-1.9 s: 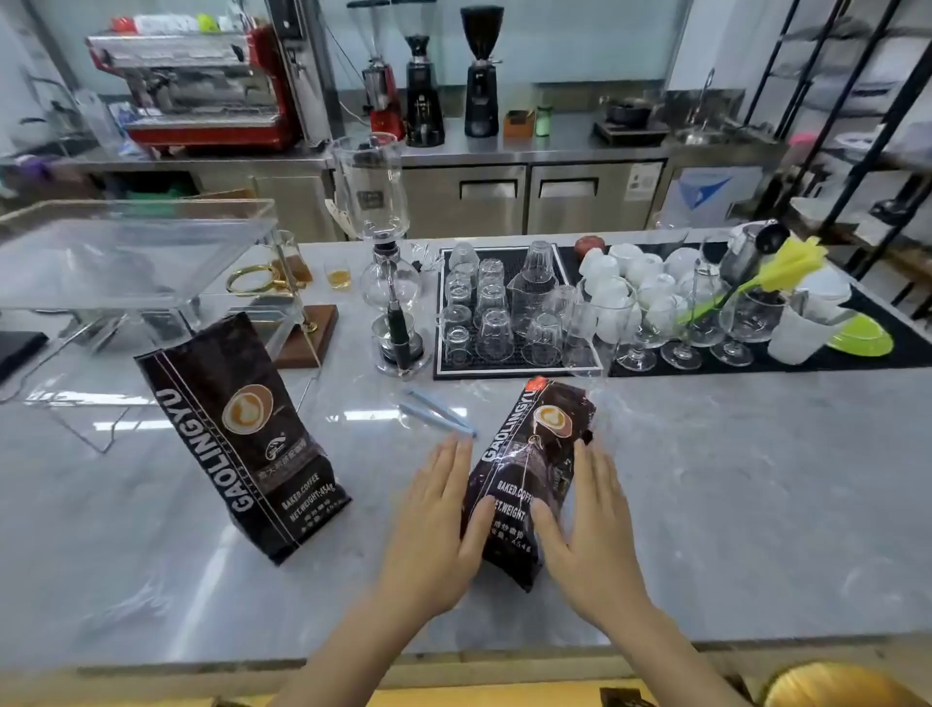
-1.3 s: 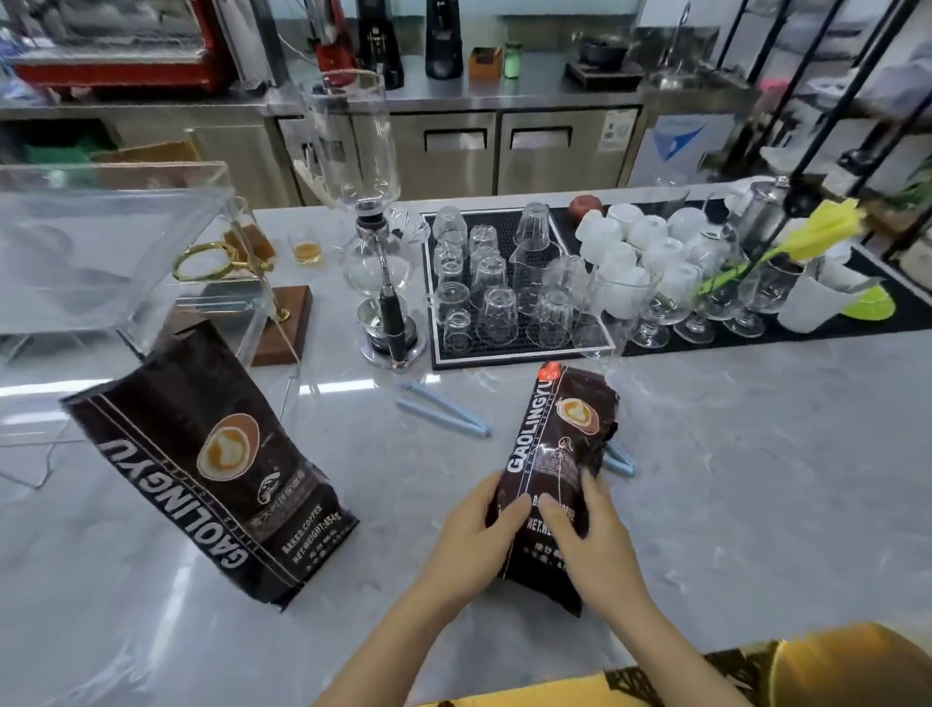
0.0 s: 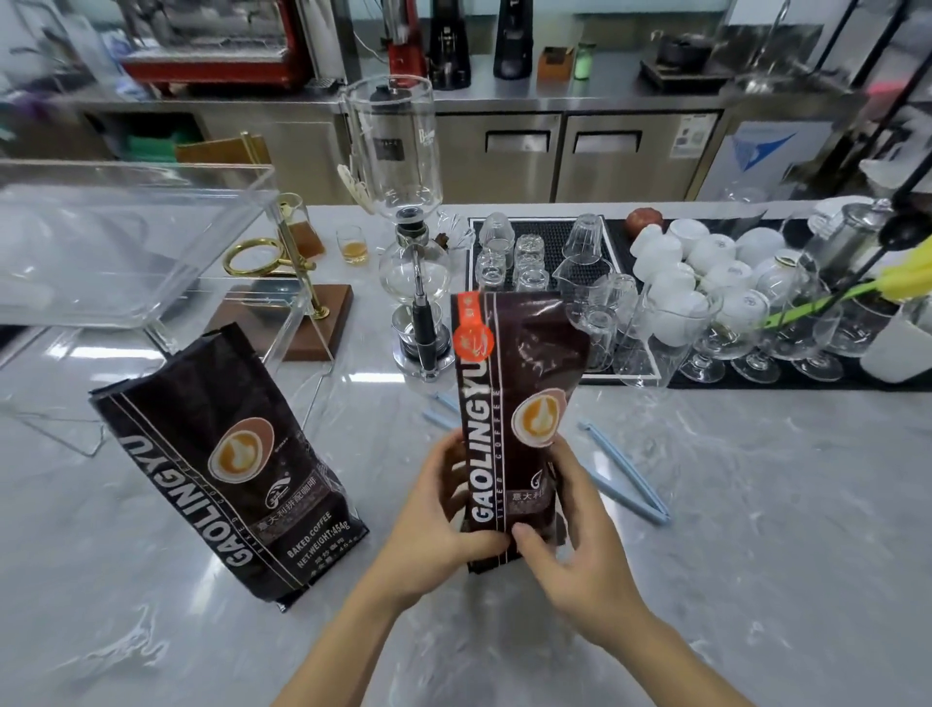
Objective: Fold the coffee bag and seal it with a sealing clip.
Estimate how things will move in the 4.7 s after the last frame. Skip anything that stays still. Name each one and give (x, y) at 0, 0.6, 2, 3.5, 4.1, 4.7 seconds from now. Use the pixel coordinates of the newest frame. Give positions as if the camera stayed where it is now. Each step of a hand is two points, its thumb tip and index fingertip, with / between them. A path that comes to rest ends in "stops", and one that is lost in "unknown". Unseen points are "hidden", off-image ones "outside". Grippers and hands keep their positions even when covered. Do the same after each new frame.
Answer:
dark brown coffee bag with orange sticker: (514, 430) (497, 441) (538, 425) (529, 468) (498, 472) (494, 468)
left hand: (506, 538)/(484, 439) (476, 534)/(487, 462) (566, 552)/(485, 439) (553, 535)/(524, 461) (517, 534)/(486, 477) (519, 532)/(493, 469)
right hand: (519, 523)/(544, 432) (539, 496)/(542, 448) (582, 402)/(597, 405) (555, 364)/(595, 414) (567, 419)/(570, 408) (534, 457)/(534, 434)

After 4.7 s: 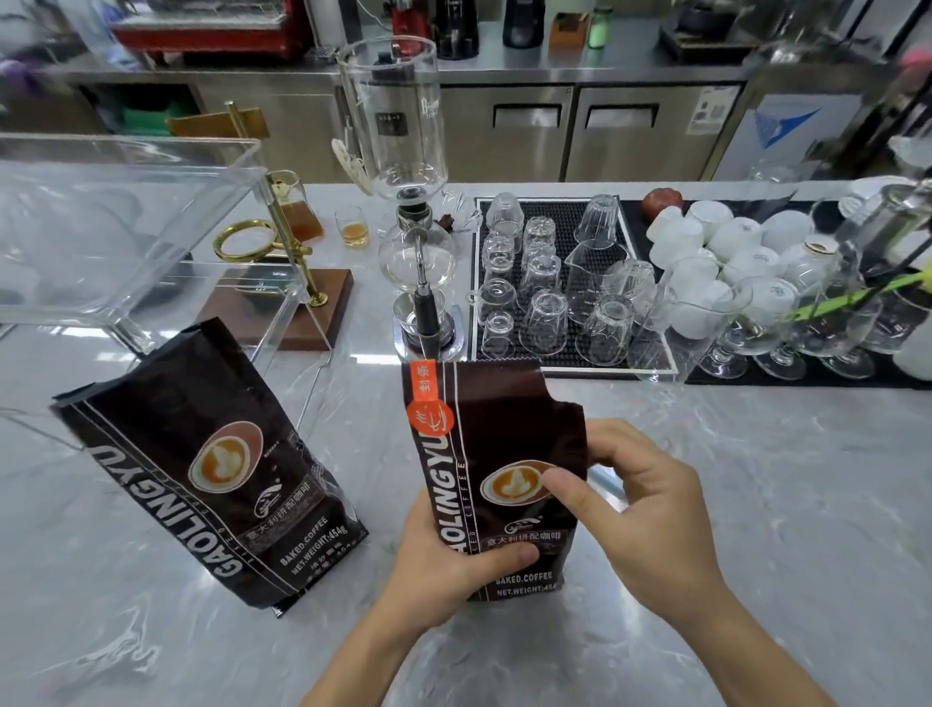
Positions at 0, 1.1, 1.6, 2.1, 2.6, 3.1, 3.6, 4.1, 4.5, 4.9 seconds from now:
dark brown coffee bag with orange sticker: (501, 478) (512, 509) (519, 509) (518, 519) (517, 539) (513, 552) (515, 565) (516, 571) (512, 578) (510, 579)
left hand: (527, 545)/(500, 475) (495, 447)/(498, 458) (474, 430)/(495, 418) (479, 440)/(498, 429) (464, 447)/(486, 434) (497, 454)/(489, 458) (513, 479)/(502, 452) (484, 442)/(508, 461) (460, 439)/(499, 464) (482, 455)/(501, 466)
right hand: (547, 471)/(546, 445) (539, 455)/(524, 445) (560, 424)/(546, 460) (552, 439)/(531, 442) (563, 450)/(536, 434) (545, 449)/(536, 452) (521, 474)/(524, 465) (538, 450)/(529, 460) (559, 437)/(528, 468) (522, 456)/(520, 473)

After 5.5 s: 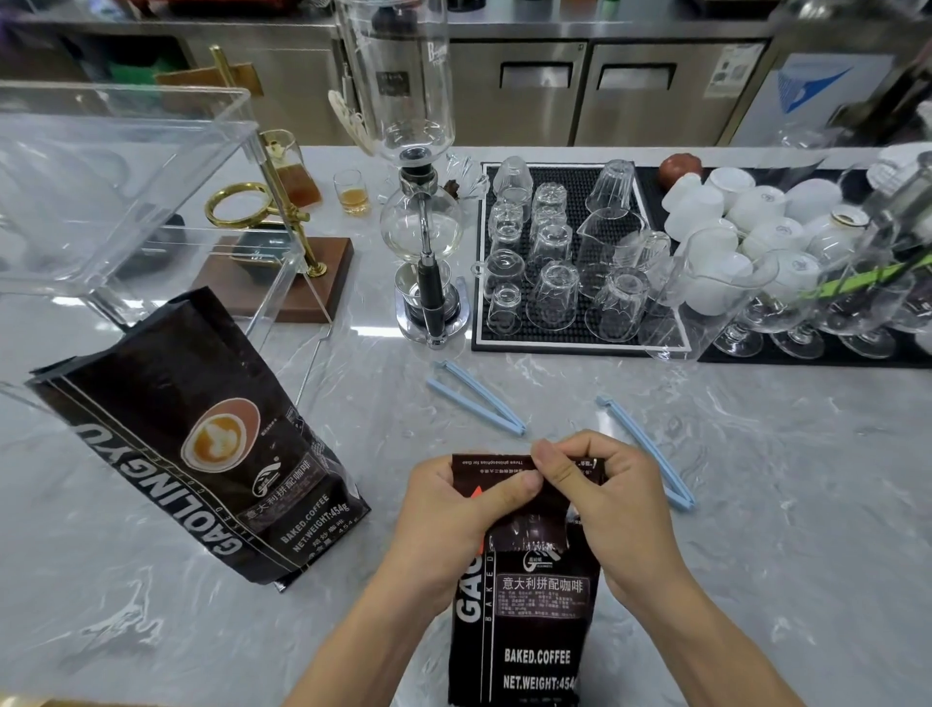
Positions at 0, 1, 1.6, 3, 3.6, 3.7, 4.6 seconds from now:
light blue sealing clip: (647, 452) (639, 449) (574, 431) (539, 493) (524, 497) (522, 498) (512, 479)
left hand: (543, 482)/(541, 473) (534, 470)/(531, 468) (538, 477)/(535, 473) (542, 516)/(537, 486) (553, 528)/(520, 481) (556, 531)/(521, 484) (489, 468)/(500, 460)
right hand: (533, 443)/(536, 464) (641, 480)/(642, 469) (629, 474)/(612, 453) (566, 502)/(562, 446) (547, 500)/(548, 454) (542, 499)/(548, 455) (543, 475)/(559, 450)

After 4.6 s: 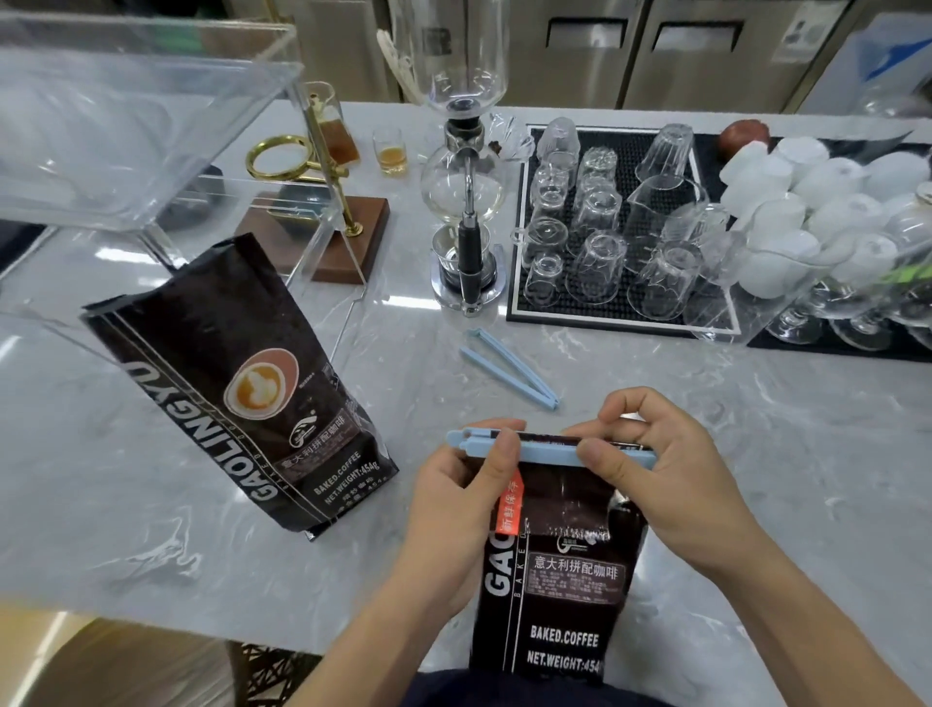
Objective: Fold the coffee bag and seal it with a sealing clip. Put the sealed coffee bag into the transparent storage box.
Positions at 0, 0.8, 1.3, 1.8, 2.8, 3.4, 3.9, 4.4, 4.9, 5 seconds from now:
dark brown coffee bag with orange sticker: (553, 561) (550, 562) (552, 558) (550, 537) (550, 489) (542, 486) (566, 488) (537, 522) (367, 574) (277, 608)
light blue sealing clip: (550, 449) (546, 450) (546, 445) (548, 430) (535, 375) (521, 362) (549, 350) (503, 371) (328, 400) (233, 420)
left hand: (525, 436)/(534, 430) (510, 432)/(522, 432) (499, 418)/(517, 423) (528, 430)/(528, 414) (566, 472)/(539, 438) (541, 443)/(531, 435) (571, 499)/(550, 458) (549, 550)/(515, 490) (362, 646)/(328, 565) (269, 683)/(239, 591)
right hand: (581, 447)/(598, 424) (579, 445)/(601, 430) (567, 446)/(603, 435) (598, 423)/(576, 425) (599, 431)/(577, 408) (545, 494)/(552, 446) (569, 487)/(575, 453) (544, 533)/(545, 476) (366, 644)/(394, 551) outside/(306, 580)

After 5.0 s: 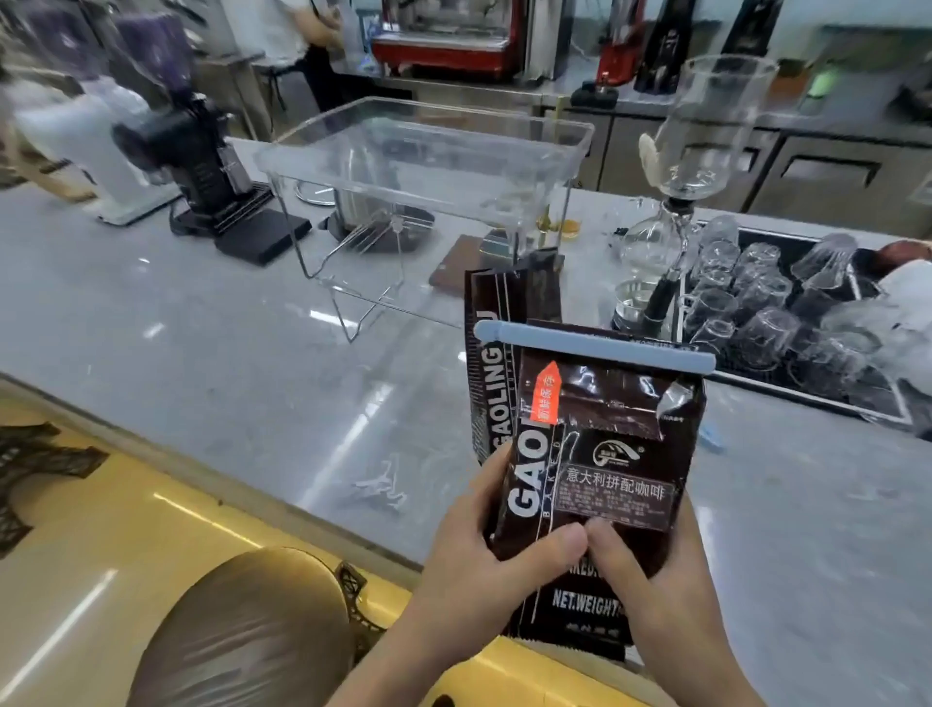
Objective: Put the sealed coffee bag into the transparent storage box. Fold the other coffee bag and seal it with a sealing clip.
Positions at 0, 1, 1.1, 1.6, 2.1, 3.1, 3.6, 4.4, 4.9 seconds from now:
dark brown coffee bag with orange sticker: (597, 484) hidden hidden hidden hidden hidden hidden (388, 245) (388, 245)
dark brown coffee bag: (502, 313) (502, 313) (502, 313) (502, 313) (502, 313) (502, 313) (502, 313) (502, 313) (513, 369)

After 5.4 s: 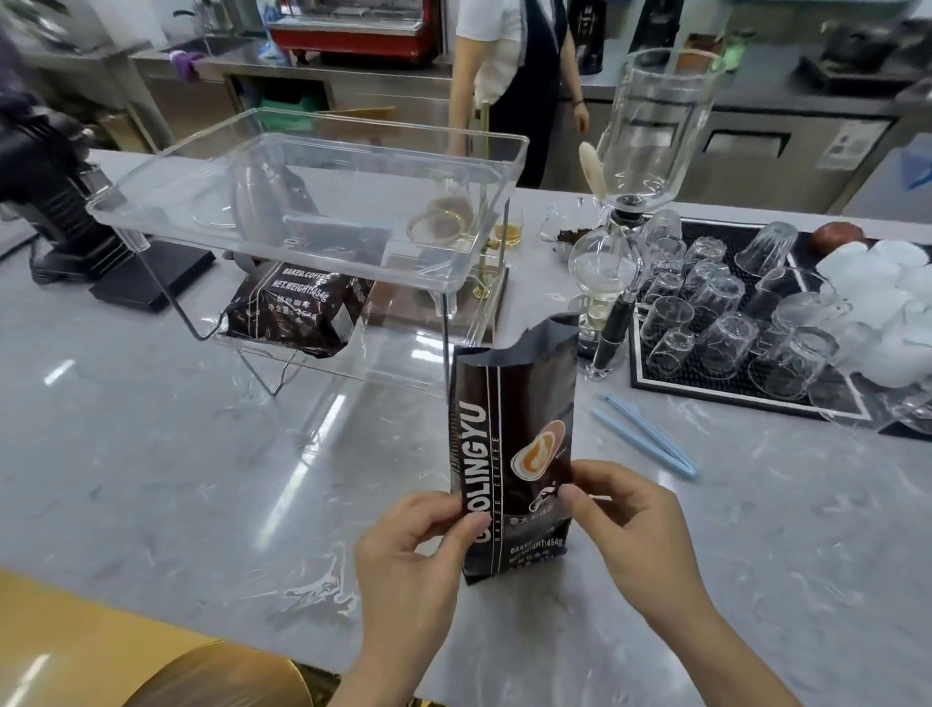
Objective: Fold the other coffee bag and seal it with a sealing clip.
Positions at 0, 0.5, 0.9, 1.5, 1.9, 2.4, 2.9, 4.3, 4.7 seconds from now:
dark brown coffee bag: (513, 449) (579, 452) (572, 450) (577, 458) (580, 447) (578, 455) (588, 457) (620, 523) (625, 507)
left hand: (481, 517)/(480, 514) (520, 490)/(517, 499) (516, 488)/(517, 492) (524, 495)/(526, 500) (532, 546)/(515, 493) (526, 549)/(524, 525) (536, 507)/(522, 513) (614, 519)/(604, 485) (575, 482)/(577, 464)
right hand: (563, 492)/(558, 475) (608, 550)/(614, 502) (576, 561)/(589, 527) (586, 560)/(591, 538) (591, 552)/(598, 542) (580, 555)/(599, 524) (598, 529)/(616, 512) (614, 515)/(642, 480) (681, 497)/(668, 472)

